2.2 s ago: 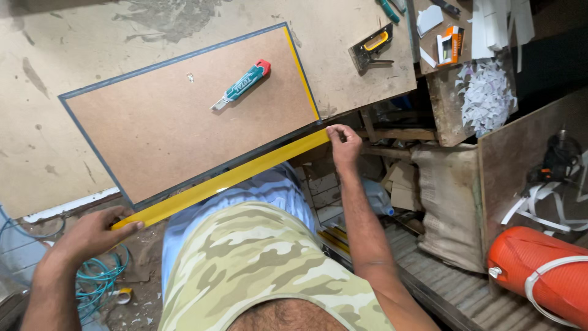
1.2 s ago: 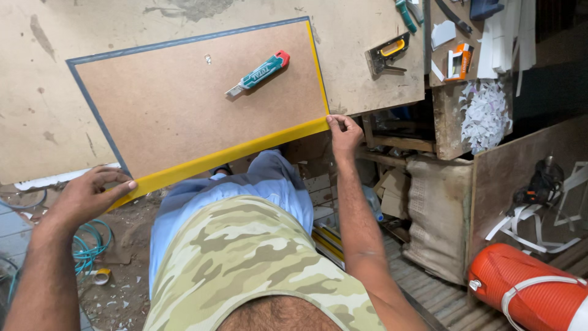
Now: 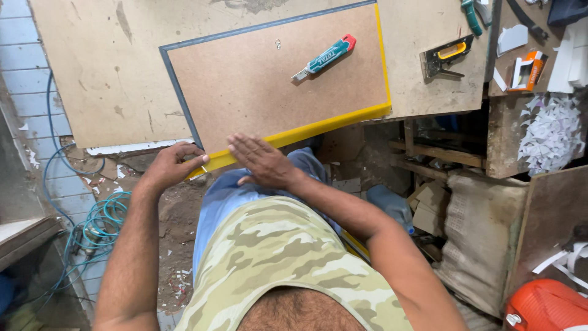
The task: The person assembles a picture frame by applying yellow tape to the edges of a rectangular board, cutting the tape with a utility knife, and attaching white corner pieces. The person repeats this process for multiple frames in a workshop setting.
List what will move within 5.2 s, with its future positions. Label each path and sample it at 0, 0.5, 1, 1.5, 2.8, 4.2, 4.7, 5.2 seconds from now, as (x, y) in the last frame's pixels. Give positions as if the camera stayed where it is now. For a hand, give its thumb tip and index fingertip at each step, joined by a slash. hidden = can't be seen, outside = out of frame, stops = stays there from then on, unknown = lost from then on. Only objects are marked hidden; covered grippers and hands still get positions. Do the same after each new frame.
yellow tape roll: (191, 167) (194, 163) (209, 155) (216, 154) (214, 108) (170, 117) (177, 117) (192, 120)
teal and red utility knife: (325, 58) (325, 58) (221, 155) (214, 182) (262, 136) stops
left hand: (207, 159)/(203, 158) (209, 158)/(206, 156) (216, 151)/(214, 144) (219, 147)/(220, 142) (253, 137)/(234, 108) (210, 133)/(180, 112) (197, 127)/(187, 110) (204, 124)/(205, 114)
right hand: (240, 183)/(234, 145) (364, 78)/(380, 52) (235, 143)/(239, 134) (218, 165)/(231, 160) (268, 134)/(253, 126) (236, 131)/(221, 122) (403, 98)/(402, 84) (310, 130)/(294, 124)

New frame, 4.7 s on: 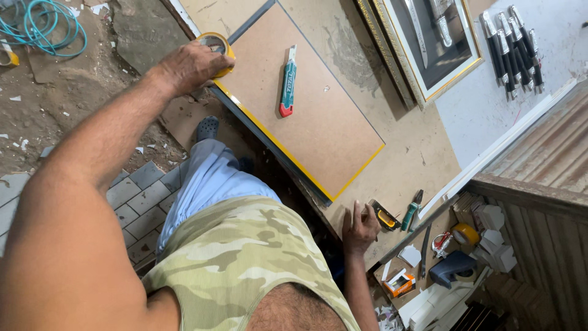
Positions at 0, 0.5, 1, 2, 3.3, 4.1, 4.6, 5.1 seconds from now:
yellow tape roll: (215, 53) (227, 71) (165, 150) (185, 139) (180, 137) (190, 140) (198, 142) (202, 147)
teal and red utility knife: (288, 84) (288, 84) (288, 84) (288, 84) (288, 84) (288, 84) (265, 150) (177, 166)
left hand: (216, 76)/(231, 61) (230, 84)/(242, 80) (182, 150)/(167, 136) (198, 147)/(187, 114) (196, 136)/(192, 128) (205, 136)/(201, 131) (213, 138)/(204, 132) (215, 139)/(209, 128)
right hand: (348, 210)/(357, 202) (291, 172)/(291, 158) (227, 134)/(226, 126) (207, 133)/(213, 133) (280, 59)/(285, 65) (233, 106)/(266, 75) (273, 148)/(302, 137) (223, 162)/(233, 159)

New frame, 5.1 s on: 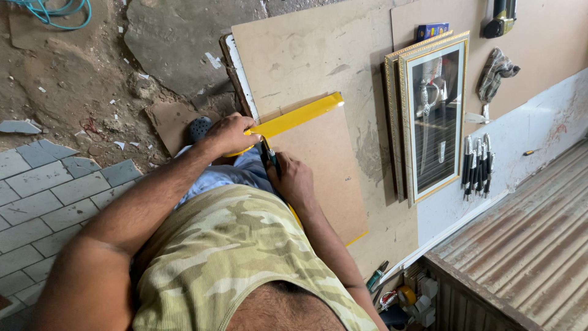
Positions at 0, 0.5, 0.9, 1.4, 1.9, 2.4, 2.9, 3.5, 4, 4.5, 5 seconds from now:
yellow tape roll: (242, 143) (242, 144) (233, 126) (255, 128) (254, 126) (259, 131) (262, 129) (288, 141) (294, 138) (299, 90) (297, 92)
teal and red utility knife: (269, 156) (266, 154) (303, 171) (309, 174) (316, 176) stops
left hand: (259, 139)/(253, 127) (259, 139)/(255, 127) (246, 132)/(241, 120) (274, 146)/(268, 128) (273, 139)/(263, 122) (275, 141)/(266, 119) (274, 141)/(265, 119) (291, 151)/(292, 140) (294, 166)/(302, 150) (298, 103)/(299, 90) (296, 101)/(297, 94)
right hand: (269, 163)/(277, 163) (265, 159)/(274, 159) (295, 170)/(307, 172) (280, 151)/(275, 137) (339, 117)/(337, 110) (274, 154)/(277, 140) (352, 134)/(361, 126) (298, 163)/(307, 156) (324, 198)/(321, 200) (332, 206)/(329, 209) (334, 205)/(331, 207)

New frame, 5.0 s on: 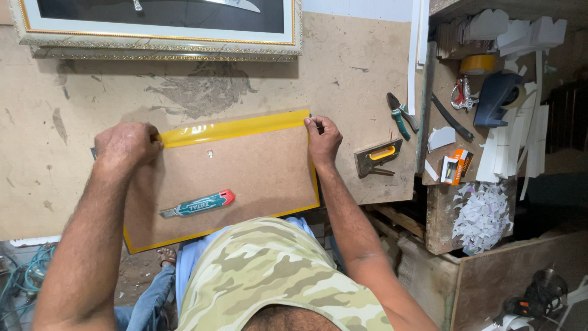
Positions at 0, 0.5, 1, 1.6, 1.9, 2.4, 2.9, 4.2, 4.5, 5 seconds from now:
yellow tape roll: (150, 142) (130, 151) (117, 147) (28, 167) (45, 174) (69, 169) (76, 164) (68, 168) (9, 159) outside
teal and red utility knife: (199, 204) (199, 204) (199, 204) (199, 204) (199, 204) (199, 204) (199, 204) (127, 189) (176, 199) (162, 202)
left hand: (158, 146)/(156, 138) (155, 149)/(154, 144) (154, 135)/(155, 131) (88, 163)/(92, 145) (87, 175)/(89, 161) (99, 172)/(98, 153) (106, 166)/(100, 155) (103, 168)/(103, 151) (69, 147)/(67, 145) (104, 175)/(95, 160)
right hand: (308, 119)/(311, 122) (287, 126)/(299, 111) (250, 141)/(286, 111) (268, 141)/(303, 117) (270, 139)/(304, 114) (268, 135)/(305, 112) (75, 223)/(105, 163) (110, 202)/(129, 195) (159, 218)/(177, 209) (119, 194)/(115, 169)

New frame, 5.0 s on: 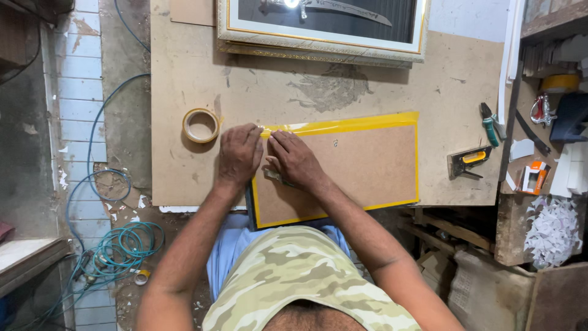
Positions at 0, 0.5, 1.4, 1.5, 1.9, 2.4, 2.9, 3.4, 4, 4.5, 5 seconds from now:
picture frame with brown backing board: (336, 171) (336, 171) (336, 171) (336, 171) (340, 160) (321, 158) (314, 150) (309, 162) (388, 154) (413, 156) (410, 152)
teal and red utility knife: (274, 176) (274, 176) (274, 176) (274, 176) (274, 176) (320, 178) outside stops
white card corner piece: hidden hidden hidden hidden hidden hidden hidden hidden hidden (512, 140) (519, 115)
left hand: (261, 142)/(259, 128) (257, 135)/(255, 128) (259, 133)/(255, 131) (259, 129)/(256, 127) (263, 126)/(260, 123) (308, 197)/(286, 171) (359, 201)/(345, 158) (327, 205)/(339, 180) (460, 153)/(472, 139) (487, 152)/(499, 138) (500, 145)/(515, 125)
right hand: (269, 160)/(271, 137) (328, 138)/(329, 125) (283, 139)/(272, 129) (271, 135)/(261, 126) (418, 116)/(417, 110) (432, 201)/(437, 201) (482, 160)/(493, 157) (478, 150)/(482, 148) (550, 143)/(551, 142) (506, 140)/(512, 142) (526, 138)/(527, 134)

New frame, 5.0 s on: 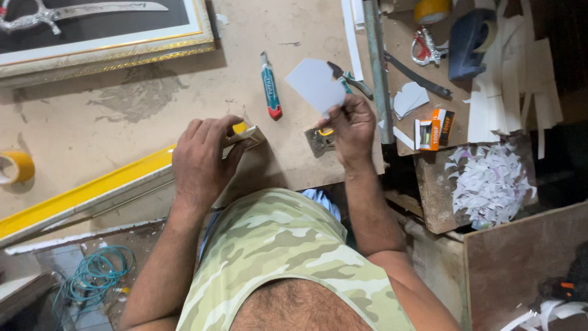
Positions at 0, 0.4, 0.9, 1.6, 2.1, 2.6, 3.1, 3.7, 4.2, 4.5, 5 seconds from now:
picture frame with brown backing board: (124, 186) (120, 176) (116, 182) (139, 216) (171, 200) (159, 194) (159, 194) (159, 194) (165, 190) (196, 166) (130, 223)
metal staple gun with yellow grip: (321, 139) (321, 139) (321, 139) (321, 139) (321, 139) (321, 139) (318, 141) (260, 159) (267, 162) (266, 172) (264, 180)
white card corner piece: (315, 85) (252, 116) (258, 121) (264, 189) (257, 167) (257, 153) (257, 152) (248, 144) (250, 154) (249, 162) (222, 186)
left hand: (245, 144)/(237, 121) (244, 128)/(231, 102) (245, 133)/(242, 118) (164, 225)/(147, 197) (218, 211)/(216, 188) (263, 164)/(255, 151) (263, 160)/(255, 149) (257, 155)/(250, 146) (239, 165)/(216, 137) (141, 227)/(120, 240) outside
right hand: (333, 109)/(337, 104) (267, 120)/(274, 111) (268, 123)/(280, 114) (268, 193)/(275, 179) (272, 175)/(267, 171) (274, 162)/(263, 158) (328, 155)/(331, 136) (268, 162)/(283, 156) (271, 160)/(292, 157) (268, 169)/(278, 156) (223, 192)/(200, 178)

